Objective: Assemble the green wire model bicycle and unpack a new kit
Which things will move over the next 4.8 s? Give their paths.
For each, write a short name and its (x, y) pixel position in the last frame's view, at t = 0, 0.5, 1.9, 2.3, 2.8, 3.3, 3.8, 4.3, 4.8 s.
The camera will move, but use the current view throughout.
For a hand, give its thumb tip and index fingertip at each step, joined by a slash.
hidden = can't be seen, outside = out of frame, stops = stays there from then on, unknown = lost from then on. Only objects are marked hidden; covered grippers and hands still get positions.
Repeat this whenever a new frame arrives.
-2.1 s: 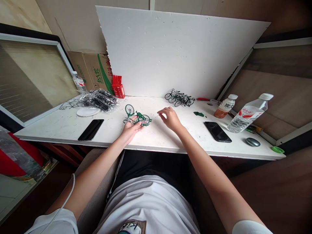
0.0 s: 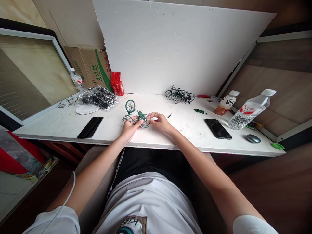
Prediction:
green wire model bicycle: (136, 115) (135, 115) (135, 115) (135, 115) (129, 114) stops
left hand: (144, 120)/(141, 117) (143, 119)/(139, 116) (143, 119)/(141, 119) (144, 119)/(141, 120) (139, 115)/(136, 118) (137, 114)/(134, 118) (137, 114)/(134, 117) (138, 116)/(135, 118) (139, 116)/(136, 118)
right hand: (146, 120)/(146, 119) (145, 122)/(144, 119) (165, 118)/(162, 118) (164, 119)/(164, 119) (153, 113)/(155, 116) (147, 121)/(148, 120) (147, 121)/(146, 120) (148, 122)/(146, 119) (149, 123)/(148, 117)

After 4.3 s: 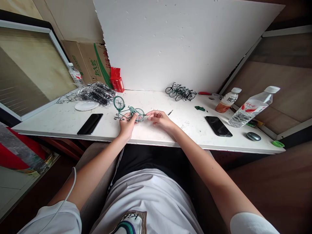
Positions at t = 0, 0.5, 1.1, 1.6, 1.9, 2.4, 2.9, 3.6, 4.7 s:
left hand: (138, 112)/(135, 115) (139, 113)/(137, 115) (140, 114)/(137, 116) (140, 113)/(137, 116) (139, 113)/(137, 115) (140, 113)/(137, 116) (143, 115)/(140, 116) (146, 118)/(143, 116) (146, 119)/(142, 117)

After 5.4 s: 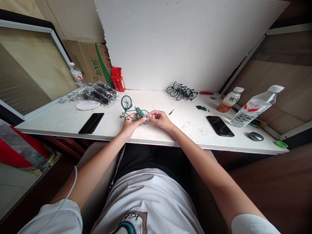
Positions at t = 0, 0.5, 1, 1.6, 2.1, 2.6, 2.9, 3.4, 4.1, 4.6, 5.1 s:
right hand: (146, 119)/(147, 117) (146, 119)/(147, 117) (146, 120)/(147, 118) (146, 120)/(146, 117) (145, 120)/(147, 118) (145, 121)/(147, 118) (152, 115)/(151, 113) (168, 117)/(166, 117) (166, 116)/(165, 117) stops

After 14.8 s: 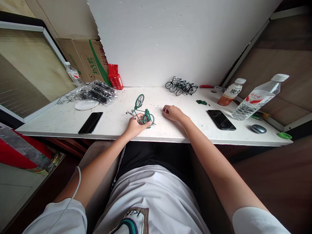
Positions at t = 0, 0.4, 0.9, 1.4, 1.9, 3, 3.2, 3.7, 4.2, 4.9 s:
right hand: (164, 113)/(163, 112) (164, 113)/(163, 112) (164, 113)/(163, 112) (164, 113)/(163, 112) (164, 113)/(163, 112) (164, 113)/(163, 112) (164, 113)/(164, 112) (164, 113)/(164, 114) (163, 117)/(163, 118) (148, 109)/(149, 112)

